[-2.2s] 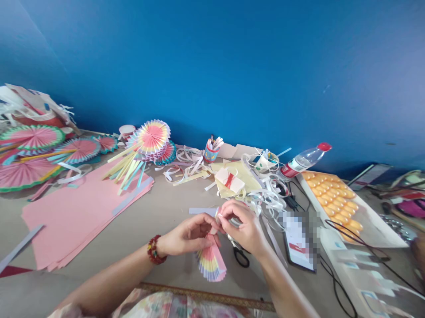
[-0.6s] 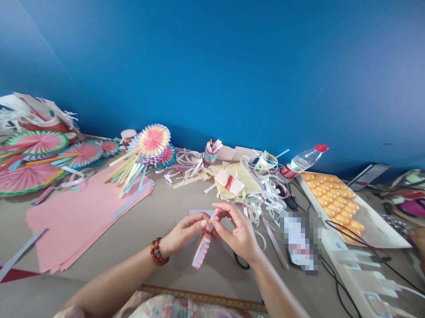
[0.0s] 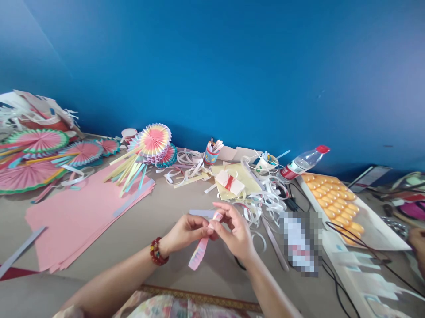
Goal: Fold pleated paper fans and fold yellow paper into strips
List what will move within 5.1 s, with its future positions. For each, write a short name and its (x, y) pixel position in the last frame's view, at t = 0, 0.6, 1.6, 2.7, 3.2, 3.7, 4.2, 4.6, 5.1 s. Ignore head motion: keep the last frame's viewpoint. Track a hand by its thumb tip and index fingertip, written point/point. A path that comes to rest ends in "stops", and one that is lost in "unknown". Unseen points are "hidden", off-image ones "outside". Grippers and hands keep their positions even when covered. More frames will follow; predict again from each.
pink, yellow and lavender pleated paper fan: (203, 243) (203, 238) (207, 232) (216, 246) stops
left hand: (213, 231)/(214, 236) (211, 228)/(214, 233) (210, 220)/(211, 227) (213, 235)/(218, 236) stops
right hand: (214, 220)/(214, 204) (219, 212)/(219, 202) (222, 225)/(214, 221) (219, 233)/(215, 230) (218, 231)/(216, 233) (220, 234)/(215, 231) stops

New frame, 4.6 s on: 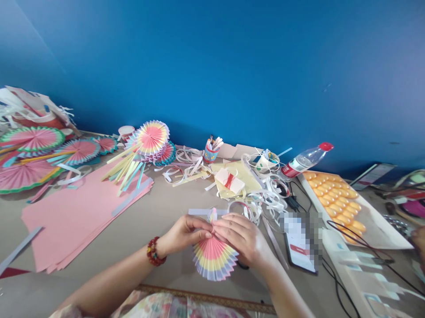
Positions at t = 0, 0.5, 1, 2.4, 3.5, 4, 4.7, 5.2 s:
pink, yellow and lavender pleated paper fan: (214, 248) (214, 249) (215, 248) (216, 249) (213, 238) stops
right hand: (222, 235)/(213, 233) (222, 234)/(212, 232) (221, 235)/(214, 233) (218, 237)/(216, 235) (219, 227)/(215, 228) stops

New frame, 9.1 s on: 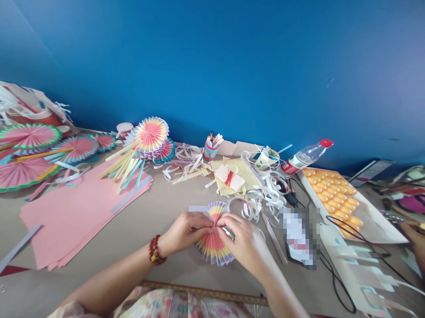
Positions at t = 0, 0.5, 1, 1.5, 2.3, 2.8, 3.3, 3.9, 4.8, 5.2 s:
left hand: (214, 231)/(219, 230) (215, 230)/(219, 232) (214, 232)/(219, 231) (214, 231)/(219, 231) (215, 230)/(218, 230) (214, 229)/(219, 229) (213, 228)/(219, 228) (214, 229)/(217, 228) (211, 227)/(213, 224) (210, 228)/(212, 225)
right hand: (223, 226)/(219, 229) (221, 227)/(218, 229) (223, 226)/(219, 230) (222, 225)/(218, 229) (224, 226)/(221, 231) (222, 226)/(218, 229) (222, 225)/(218, 228) (224, 227)/(222, 234) (269, 210)/(273, 218) (257, 236)/(252, 233)

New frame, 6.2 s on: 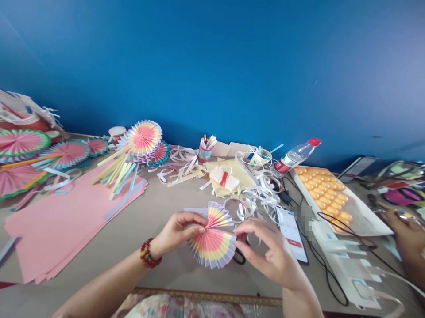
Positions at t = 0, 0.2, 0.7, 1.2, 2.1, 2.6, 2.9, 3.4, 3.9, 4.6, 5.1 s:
pink, yellow and lavender pleated paper fan: (212, 237) (212, 237) (213, 237) (213, 238) (214, 241) (215, 245) (215, 246) (216, 249) (215, 246) (214, 244) (214, 240)
left hand: (205, 229)/(207, 226) (206, 229)/(207, 227) (206, 230)/(208, 227) (207, 231)/(209, 228) (207, 232)/(209, 230) (208, 235)/(212, 235) (208, 237)/(213, 237) (210, 241)/(214, 242) (209, 237)/(212, 238) (208, 235)/(211, 235) (207, 231)/(210, 231)
right hand: (240, 240)/(237, 236) (241, 241)/(237, 238) (242, 237)/(236, 238) (240, 236)/(238, 239) (242, 234)/(242, 241) (242, 233)/(243, 240) (243, 232)/(244, 239) (242, 231)/(243, 239) (247, 232)/(243, 234) (245, 246)/(238, 244) (245, 246)/(236, 244)

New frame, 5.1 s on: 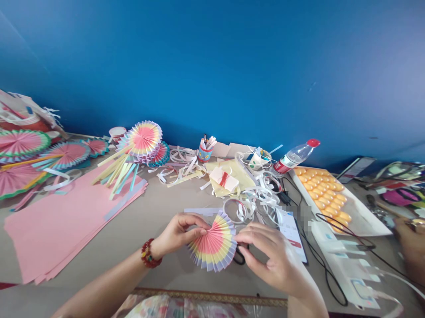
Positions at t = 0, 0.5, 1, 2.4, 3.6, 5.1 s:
pink, yellow and lavender pleated paper fan: (213, 240) (209, 232) (208, 229) (207, 225) (209, 231) (194, 227)
left hand: (206, 231)/(210, 231) (203, 220)/(205, 222) (202, 218)/(204, 218) (201, 217)/(203, 214) (204, 224)/(207, 221) (200, 215)/(201, 206)
right hand: (244, 246)/(235, 244) (229, 250)/(229, 236) (226, 251)/(228, 219) (209, 260)/(233, 206) (241, 227)/(218, 202) (208, 226)/(202, 216)

